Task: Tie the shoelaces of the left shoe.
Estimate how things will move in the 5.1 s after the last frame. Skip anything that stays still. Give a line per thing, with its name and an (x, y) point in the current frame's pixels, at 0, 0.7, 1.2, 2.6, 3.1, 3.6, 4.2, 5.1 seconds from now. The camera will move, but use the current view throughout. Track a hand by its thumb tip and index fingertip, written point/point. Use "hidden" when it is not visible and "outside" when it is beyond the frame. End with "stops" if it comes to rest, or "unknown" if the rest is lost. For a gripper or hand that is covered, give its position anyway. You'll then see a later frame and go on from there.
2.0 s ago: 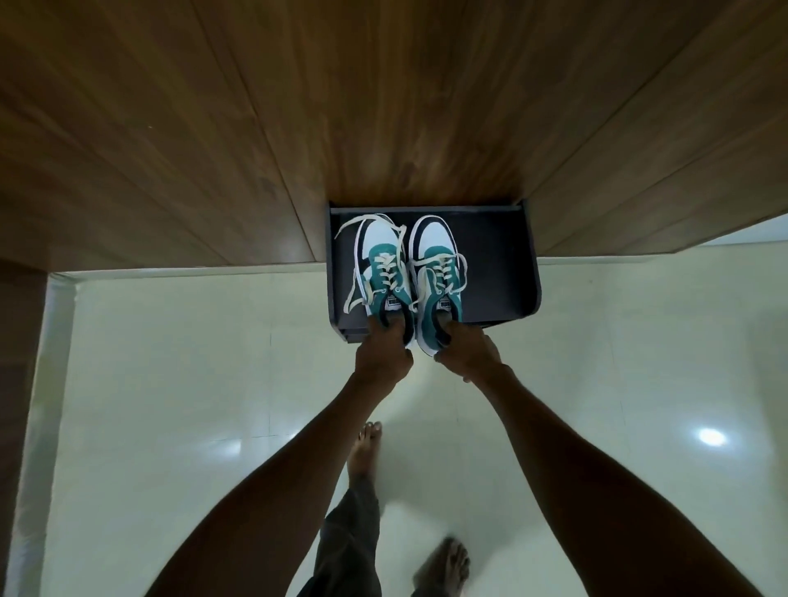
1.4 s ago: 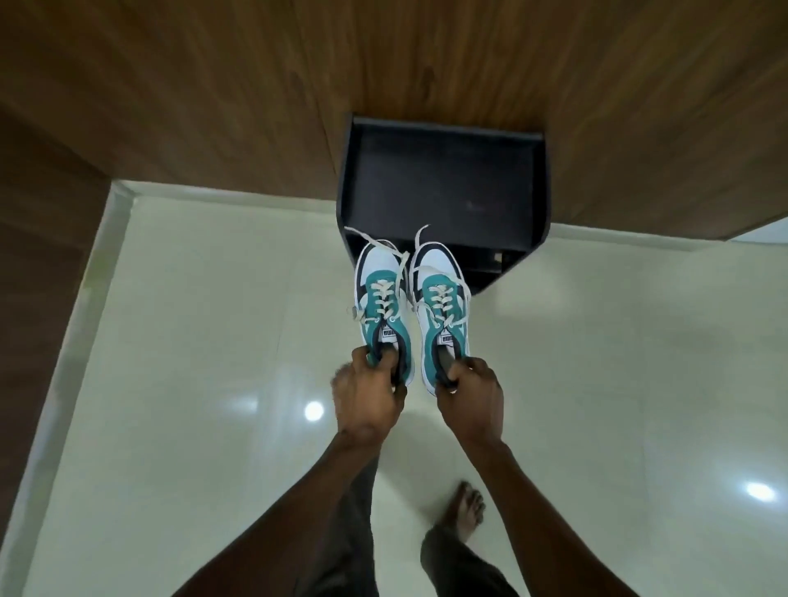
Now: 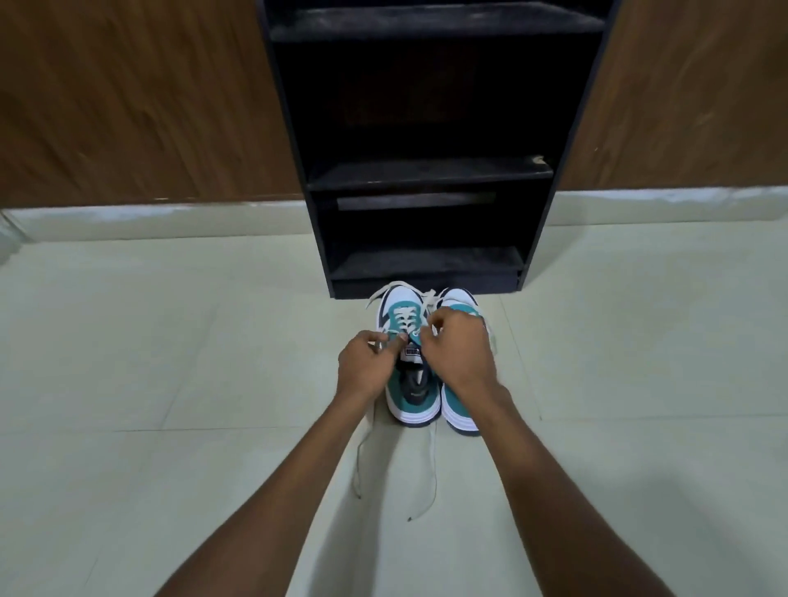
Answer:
teal and white sneaker: (409, 353) (399, 373) stops
left hand: (402, 330)/(388, 346) (373, 308)/(380, 311) (400, 280)/(404, 283) (384, 308)/(383, 315) (391, 293)/(399, 311) (392, 291)/(394, 312) (360, 355)/(348, 362) (366, 346)/(381, 354)
right hand: (428, 326)/(433, 331) (414, 314)/(405, 310) (404, 289)/(392, 304) (392, 319)/(396, 322) (416, 300)/(415, 306) (403, 306)/(422, 285) (449, 342)/(444, 353) (427, 330)/(418, 344)

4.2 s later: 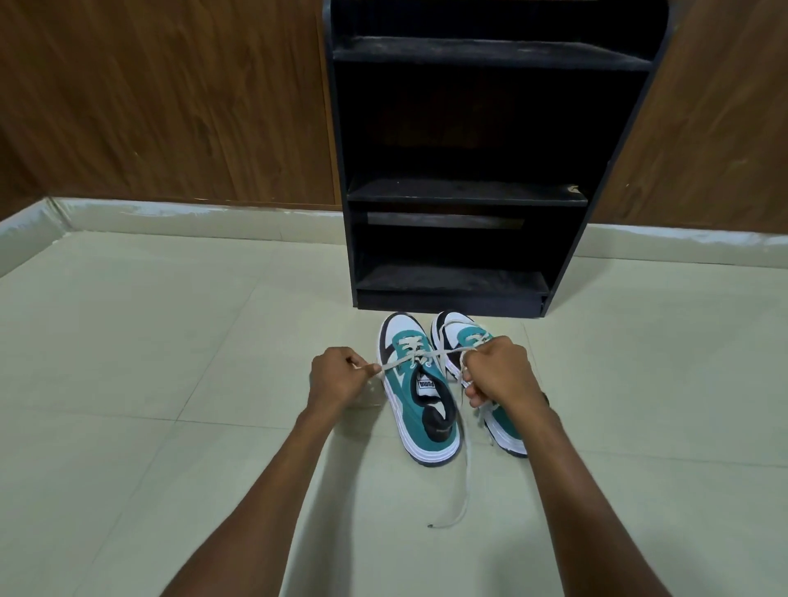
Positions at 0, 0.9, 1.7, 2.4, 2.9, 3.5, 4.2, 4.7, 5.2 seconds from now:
left hand: (381, 364)/(369, 370) (391, 354)/(404, 364) (365, 330)/(378, 352) (372, 332)/(381, 353) (414, 316)/(428, 321) (429, 340)/(409, 321) (415, 356)/(415, 354) (422, 338)/(404, 342) (416, 344)/(408, 349)
right hand: (474, 358)/(468, 369) (453, 344)/(442, 358) (472, 345)/(462, 352) (476, 347)/(466, 353) (456, 317)/(439, 321) (434, 341)/(437, 333) (433, 343)/(434, 345) (411, 357)/(435, 360) (408, 380)/(415, 344)

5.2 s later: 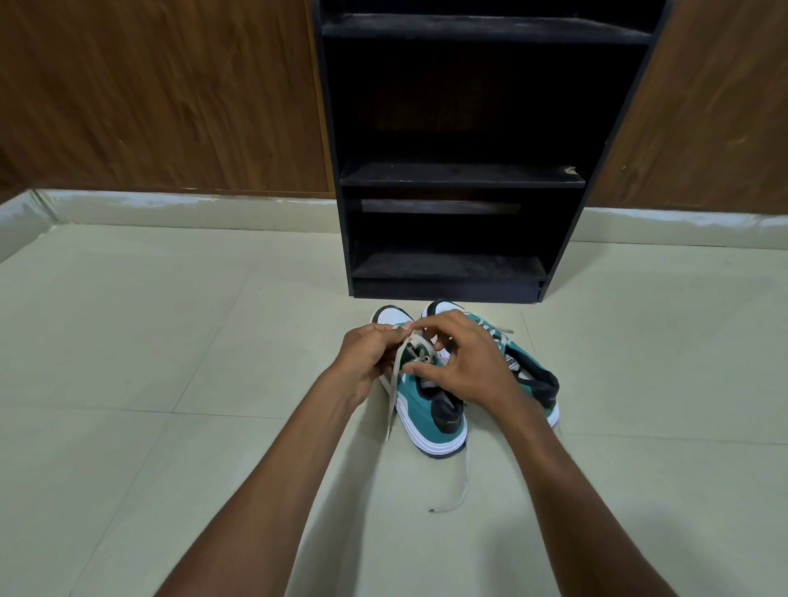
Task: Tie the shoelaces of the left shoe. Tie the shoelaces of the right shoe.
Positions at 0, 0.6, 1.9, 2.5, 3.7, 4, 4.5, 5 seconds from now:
teal and white sneaker: (419, 379) (418, 376) (419, 378) (425, 381) (362, 376) stops
teal and white sneaker: (505, 363) (505, 363) (505, 363) (505, 363) (505, 363) (490, 368) (508, 379) (512, 379)
left hand: (413, 330)/(405, 335) (383, 320)/(384, 335) (363, 321)/(357, 334) (375, 318)/(367, 330) (336, 352)/(336, 339) (396, 338)/(397, 318) (487, 356)/(479, 361) (504, 340)/(494, 346)
right hand: (406, 366)/(411, 330) (465, 328)/(456, 334) (470, 324)/(455, 335) (472, 330)/(459, 342) (378, 373)/(384, 362) (470, 344)/(469, 335) (516, 353)/(522, 371) (535, 349)/(529, 354)

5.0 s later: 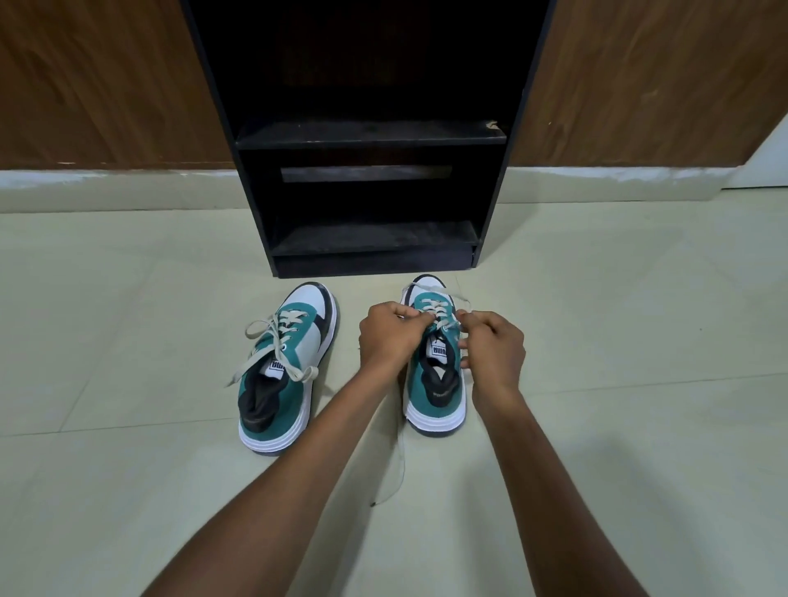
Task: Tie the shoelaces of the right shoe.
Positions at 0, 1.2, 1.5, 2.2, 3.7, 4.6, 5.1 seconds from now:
left hand: (433, 310)/(423, 317) (421, 302)/(411, 302) (437, 304)/(408, 314) (428, 271)/(459, 253) (422, 294)/(432, 303) (373, 318)/(373, 321) (378, 311)/(387, 330)
right hand: (463, 317)/(458, 322) (462, 282)/(471, 271) (458, 290)/(466, 282) (440, 293)/(428, 282) (429, 318)/(436, 314) (488, 323)/(489, 340) (450, 337)/(453, 347)

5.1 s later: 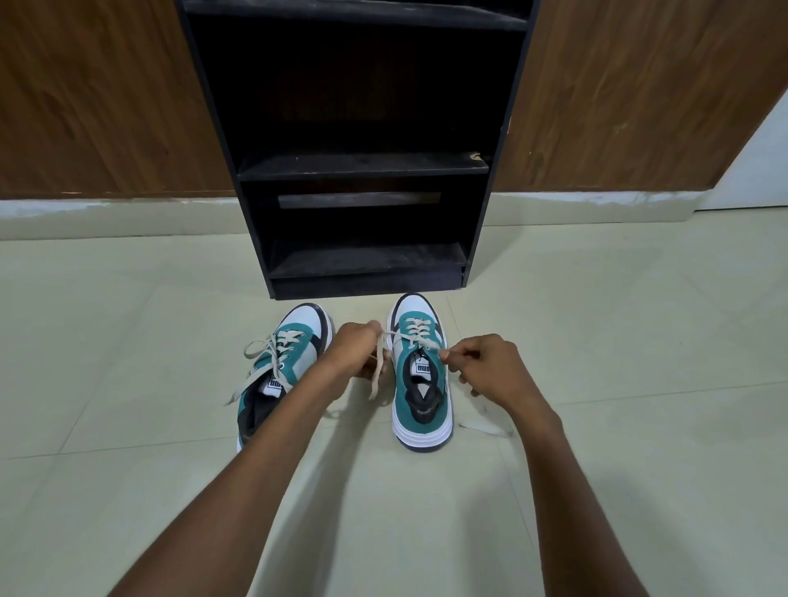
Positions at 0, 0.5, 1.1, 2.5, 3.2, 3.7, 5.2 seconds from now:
left hand: (375, 327)/(384, 345) (395, 294)/(414, 318) (368, 306)/(385, 321) (377, 323)/(388, 342) (409, 356)/(406, 355) (401, 312)/(414, 320) (424, 327)/(410, 327)
right hand: (444, 351)/(447, 361) (459, 303)/(445, 305) (463, 308)/(456, 303) (489, 326)/(488, 334) (462, 348)/(470, 363) (462, 302)/(450, 306) (428, 325)/(417, 326)

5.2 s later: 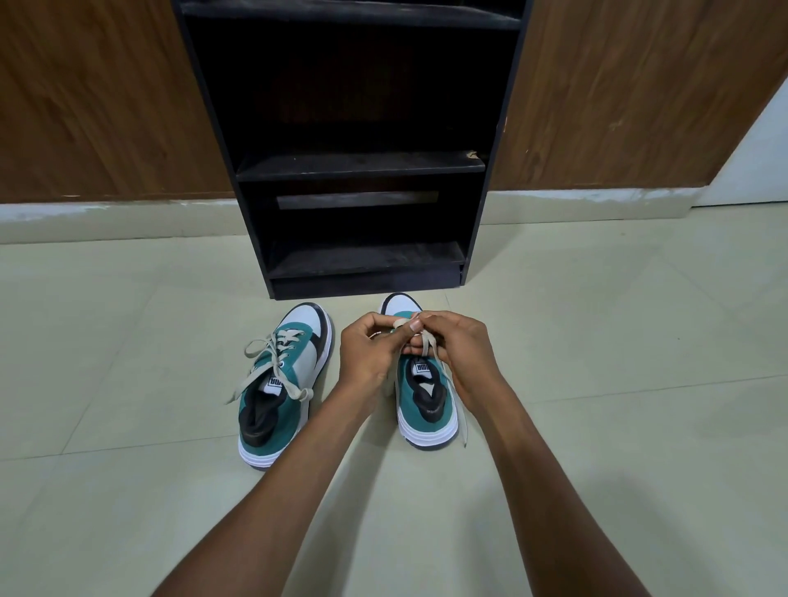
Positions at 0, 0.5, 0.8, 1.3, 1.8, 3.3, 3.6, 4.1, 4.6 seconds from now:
left hand: (419, 327)/(405, 327) (409, 345)/(395, 344) (396, 349)/(413, 342) (407, 319)/(388, 324) (410, 323)/(384, 326) (366, 324)/(383, 345) (367, 335)/(382, 348) (367, 345)/(384, 363) (364, 348)/(380, 367)
right hand: (422, 325)/(411, 327) (429, 308)/(427, 320) (423, 312)/(419, 325) (422, 318)/(436, 328) (427, 338)/(431, 343) (480, 322)/(479, 336) (458, 314)/(461, 322) (469, 319)/(462, 327) (468, 319)/(463, 332)

